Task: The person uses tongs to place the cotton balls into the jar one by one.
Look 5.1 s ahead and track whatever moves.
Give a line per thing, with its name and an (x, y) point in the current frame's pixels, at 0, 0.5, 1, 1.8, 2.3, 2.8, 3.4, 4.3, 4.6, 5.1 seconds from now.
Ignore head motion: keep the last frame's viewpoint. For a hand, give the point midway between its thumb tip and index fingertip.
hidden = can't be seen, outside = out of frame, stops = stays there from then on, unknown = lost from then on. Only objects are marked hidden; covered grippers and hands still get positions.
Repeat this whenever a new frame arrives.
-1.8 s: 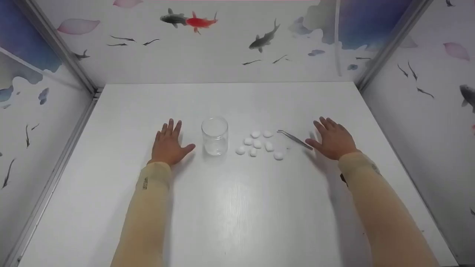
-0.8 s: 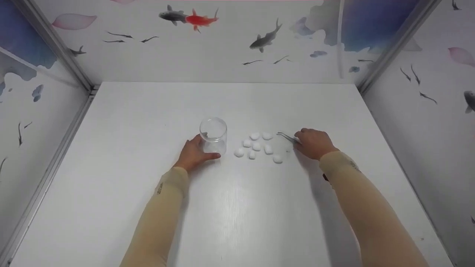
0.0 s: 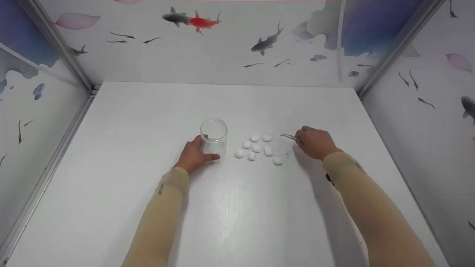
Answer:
metal tweezers: (293, 137) (291, 143) (282, 149) (283, 141) (265, 123) (237, 121) (235, 126) (286, 151) (289, 155) (288, 160)
white cotton ball: (268, 151) (268, 151) (268, 151) (269, 144) (251, 124) (222, 123) (221, 151) stops
right hand: (300, 142) (297, 148) (289, 153) (292, 143) (273, 126) (247, 124) (245, 128) (294, 153) (298, 158) (296, 162)

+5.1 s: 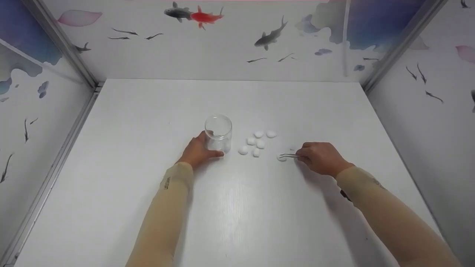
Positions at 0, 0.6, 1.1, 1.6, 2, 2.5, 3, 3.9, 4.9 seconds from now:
metal tweezers: (292, 156) (291, 153) (286, 143) (268, 124) (248, 116) (235, 123) (236, 123) (250, 119) (284, 129)
white cotton ball: (282, 157) (281, 154) (275, 145) (257, 126) (237, 117) (224, 124) (224, 126) hidden hidden
right hand: (301, 159) (299, 154) (294, 145) (276, 127) (257, 118) (245, 125) (246, 126) (259, 122) (292, 133)

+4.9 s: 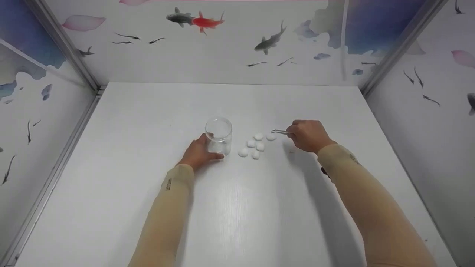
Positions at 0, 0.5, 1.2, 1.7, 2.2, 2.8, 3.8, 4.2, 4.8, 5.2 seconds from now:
metal tweezers: (284, 132) (285, 135) (280, 138) (280, 137) (284, 134) (272, 126) (237, 124) (236, 125) (242, 123) (265, 124)
white cotton ball: (271, 136) (271, 136) (271, 136) (270, 137) (272, 135) (260, 125) (223, 124) (223, 126) hidden hidden
right hand: (292, 136) (292, 138) (288, 141) (289, 140) (292, 137) (281, 129) (247, 127) (246, 128) (253, 125) (274, 128)

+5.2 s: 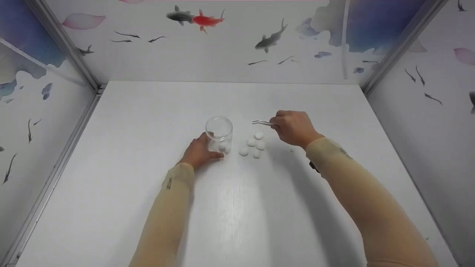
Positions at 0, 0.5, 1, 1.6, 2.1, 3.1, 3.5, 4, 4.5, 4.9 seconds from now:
metal tweezers: (266, 123) (277, 132) (273, 133) (270, 136) (270, 134) (274, 131) (261, 122) (244, 118) (238, 125) (238, 126)
white cotton ball: (258, 136) (258, 136) (258, 136) (258, 136) (258, 134) (262, 130) (249, 120) (231, 118) (224, 125) (223, 129)
right hand: (274, 127) (285, 135) (281, 137) (278, 139) (279, 136) (282, 133) (271, 124) (255, 121) (248, 127) (248, 129)

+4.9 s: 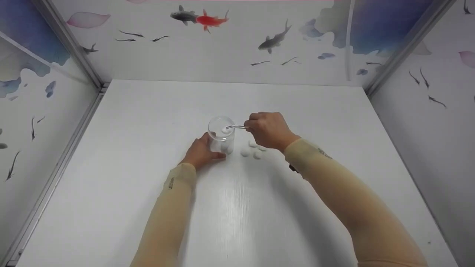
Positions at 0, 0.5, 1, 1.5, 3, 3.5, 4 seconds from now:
metal tweezers: (240, 127) (246, 124) (271, 135) (275, 143) (274, 146) (278, 141) (276, 137)
white cotton ball: (262, 148) (262, 148) (262, 148) (262, 148) (263, 146) (266, 141) (266, 135)
right hand: (250, 130) (256, 127) (279, 137) (284, 146) (282, 149) (286, 144) (285, 139)

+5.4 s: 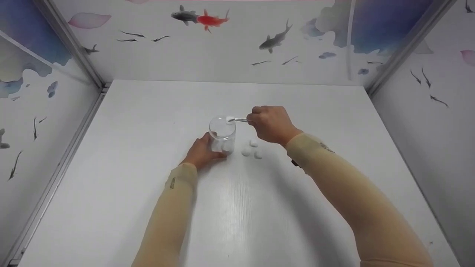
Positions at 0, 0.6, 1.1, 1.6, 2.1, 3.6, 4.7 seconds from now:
metal tweezers: (243, 120) (241, 124) (249, 121) (271, 136) (273, 148) (271, 151) (276, 143)
white cotton ball: (229, 119) (226, 130) hidden hidden hidden hidden hidden
white cotton ball: (258, 154) (258, 154) (258, 154) (258, 154) (258, 154) (260, 153) (265, 144)
right hand: (253, 123) (251, 126) (260, 124) (281, 139) (282, 151) (280, 153) (285, 145)

